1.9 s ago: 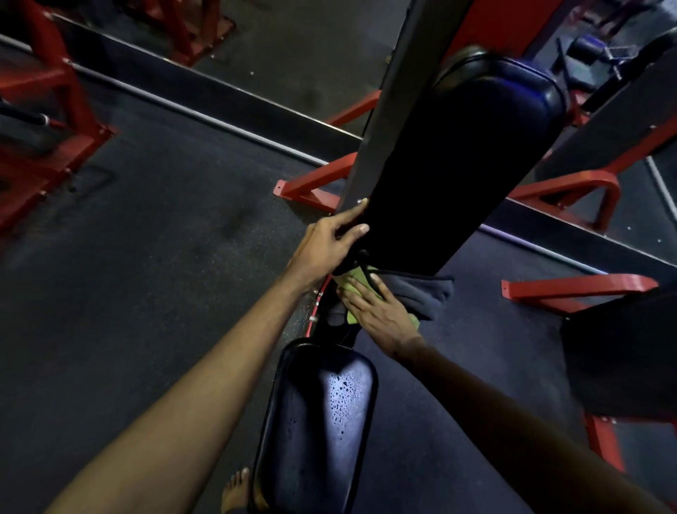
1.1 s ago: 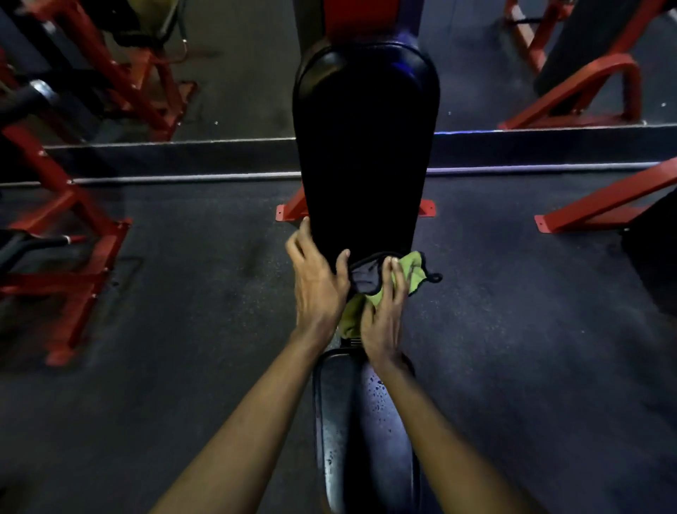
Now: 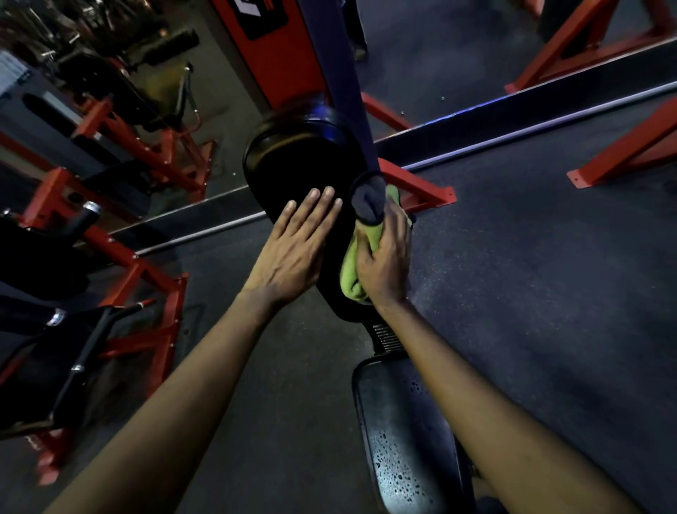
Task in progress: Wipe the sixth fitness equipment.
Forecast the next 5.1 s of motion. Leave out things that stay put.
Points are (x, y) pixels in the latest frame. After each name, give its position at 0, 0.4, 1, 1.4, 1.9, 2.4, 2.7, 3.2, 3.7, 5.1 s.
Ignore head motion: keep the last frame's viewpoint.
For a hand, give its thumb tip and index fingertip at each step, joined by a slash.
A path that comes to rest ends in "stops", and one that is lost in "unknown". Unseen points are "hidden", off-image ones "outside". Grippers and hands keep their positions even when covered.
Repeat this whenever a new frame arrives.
green and grey cleaning cloth: (369, 238) (376, 259) (361, 284) (366, 313) (366, 320) (401, 412) (405, 429) (424, 395) (412, 389) (381, 390)
left hand: (317, 240)/(331, 198) (321, 239)/(334, 202) (320, 253)/(338, 219) (325, 260)/(343, 231) (325, 271)/(347, 251) (335, 344)/(355, 325) (349, 380)/(361, 359) (355, 397)/(363, 374) (362, 409)/(359, 382) (370, 472)/(360, 441)
right hand: (364, 234)/(385, 207) (369, 244)/(391, 231) (356, 273)/(386, 271) (386, 297)/(395, 305) (397, 312)/(383, 309) (405, 387)/(416, 390) (378, 412)/(407, 395) (403, 379)/(427, 368) (389, 375)/(410, 359) (362, 392)/(361, 367)

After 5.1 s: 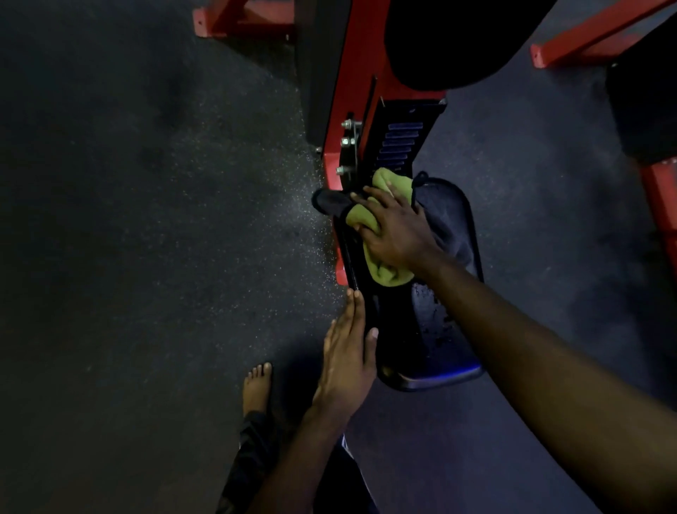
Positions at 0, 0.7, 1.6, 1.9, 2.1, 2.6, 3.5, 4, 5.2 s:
green and grey cleaning cloth: (389, 224) (370, 228) (438, 314) (435, 348) (414, 332) (404, 329) (467, 335) (445, 329) (427, 288)
left hand: (375, 329)/(357, 292) (388, 376)/(369, 337) (350, 332)/(358, 306) (337, 266)/(353, 231) (321, 258)/(352, 230) (347, 257)/(354, 230) (381, 277)/(353, 229) (377, 276)/(352, 235) (388, 333)/(366, 300)
right hand: (359, 225)/(356, 192) (334, 242)/(331, 216) (411, 298)/(424, 278) (404, 332)/(421, 304) (371, 315)/(400, 287) (372, 312)/(396, 283) (451, 320)/(468, 294) (416, 316)/(440, 285) (403, 281)/(403, 246)

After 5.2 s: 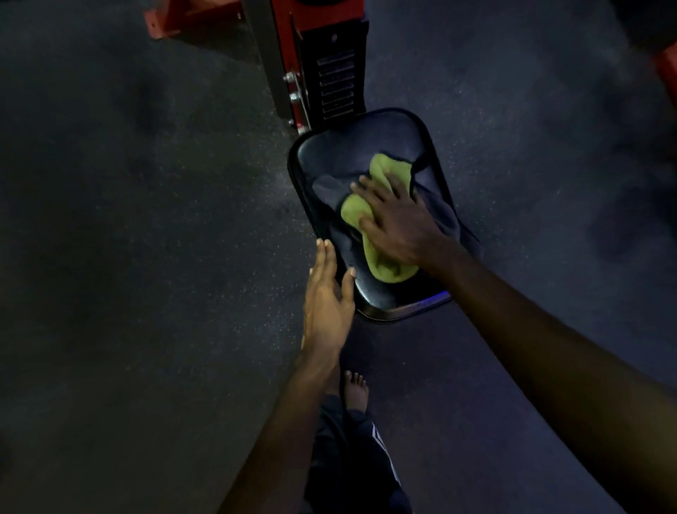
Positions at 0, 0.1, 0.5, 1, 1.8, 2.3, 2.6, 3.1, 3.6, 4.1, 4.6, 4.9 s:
green and grey cleaning cloth: (387, 217) (391, 225) (348, 198) (332, 177) (432, 223) (429, 213) (429, 214) (445, 245) (445, 234) (429, 189) (412, 155) (399, 144)
left hand: (353, 268)/(328, 241) (353, 270)/(329, 242) (352, 270)/(327, 243) (347, 264)/(326, 242) (353, 227)/(333, 202) (367, 218)/(334, 198) (368, 215)/(336, 194) (396, 206)/(366, 171) (399, 202)/(369, 174) (385, 203)/(368, 176) (366, 200)/(353, 176) (329, 212)/(317, 187)
right hand: (360, 215)/(356, 181) (365, 224)/(355, 192) (320, 214)/(307, 190) (304, 190)/(297, 170) (409, 210)/(418, 182) (413, 200)/(422, 173) (410, 188)/(424, 159) (434, 222)/(448, 192) (437, 213)/(448, 186) (421, 166)/(434, 141) (393, 137)/(398, 109) (369, 133)/(370, 106)

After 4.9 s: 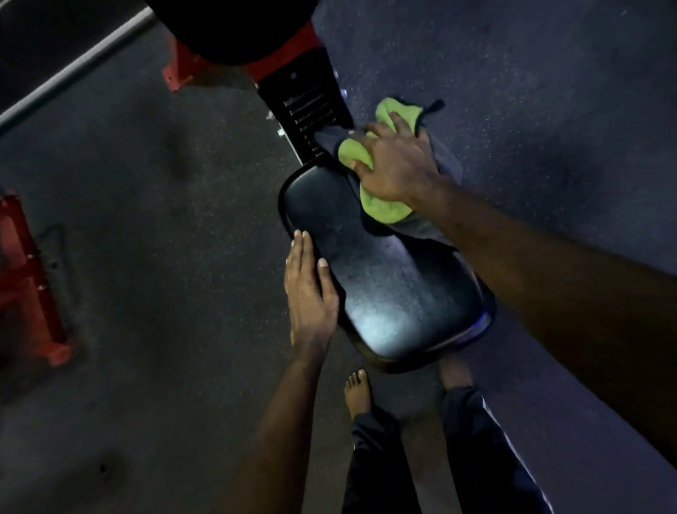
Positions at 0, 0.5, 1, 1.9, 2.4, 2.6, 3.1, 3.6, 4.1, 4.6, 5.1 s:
green and grey cleaning cloth: (389, 167) (364, 218) (364, 301) (413, 360) (419, 364) (449, 349) (467, 347) (495, 323) (480, 286) (464, 244) (455, 222)
left hand: (320, 260)/(305, 235) (301, 279)/(298, 246) (270, 252)/(294, 251) (345, 321)/(327, 279) (381, 348)/(371, 309) (396, 346)/(388, 308) (441, 302)/(420, 258) (453, 259)/(431, 233) (405, 197)/(406, 186) (403, 177)/(391, 155) (408, 171)/(392, 155)
right hand: (352, 165)/(351, 132) (328, 222)/(323, 187) (331, 306)/(320, 269) (416, 355)/(460, 341) (431, 361)/(468, 344) (465, 342)/(479, 324) (484, 319)/(478, 313) (486, 275)/(480, 282) (472, 242)/(470, 250) (455, 202)/(452, 211) (443, 175)/(442, 184)

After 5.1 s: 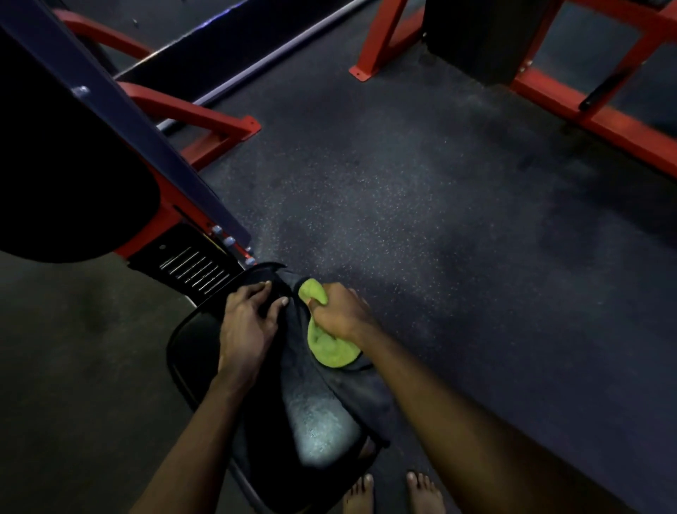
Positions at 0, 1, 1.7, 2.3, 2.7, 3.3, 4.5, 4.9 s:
green and grey cleaning cloth: (333, 337) (355, 329) hidden hidden hidden hidden outside outside
right hand: (310, 299)/(315, 305) (323, 284)/(338, 288) unknown

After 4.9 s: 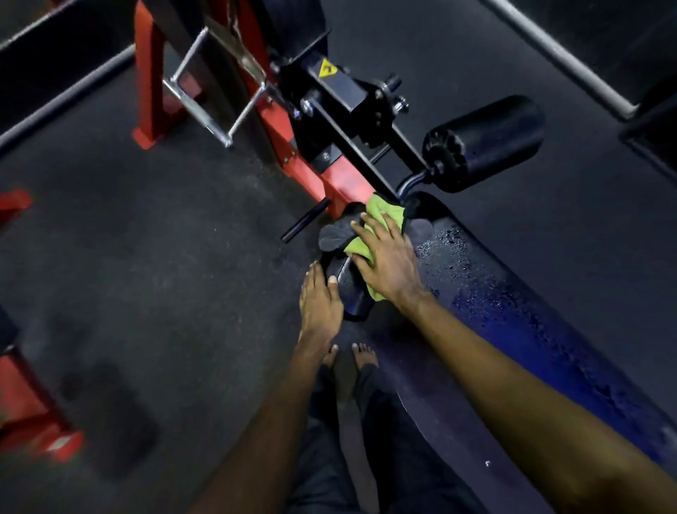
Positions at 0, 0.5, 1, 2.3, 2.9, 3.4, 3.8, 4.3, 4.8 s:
green and grey cleaning cloth: (374, 240) (364, 259) (356, 264) (367, 249) (367, 268) (371, 264) (386, 250) (388, 253) (391, 257)
left hand: (330, 277)/(314, 263) (320, 282)/(316, 277) (309, 282)/(314, 279) (327, 301)/(307, 289) (321, 293)/(314, 286) (327, 300)/(310, 283) (322, 295)/(310, 282) (327, 293)/(315, 279) (334, 292)/(319, 277)
right hand: (353, 259)/(356, 227) (347, 279)/(344, 250) (337, 279)/(334, 254) (348, 250)/(348, 235) (352, 284)/(350, 259) (358, 274)/(356, 252) (368, 256)/(371, 235) (373, 250)/(376, 230) (374, 261)/(375, 240)

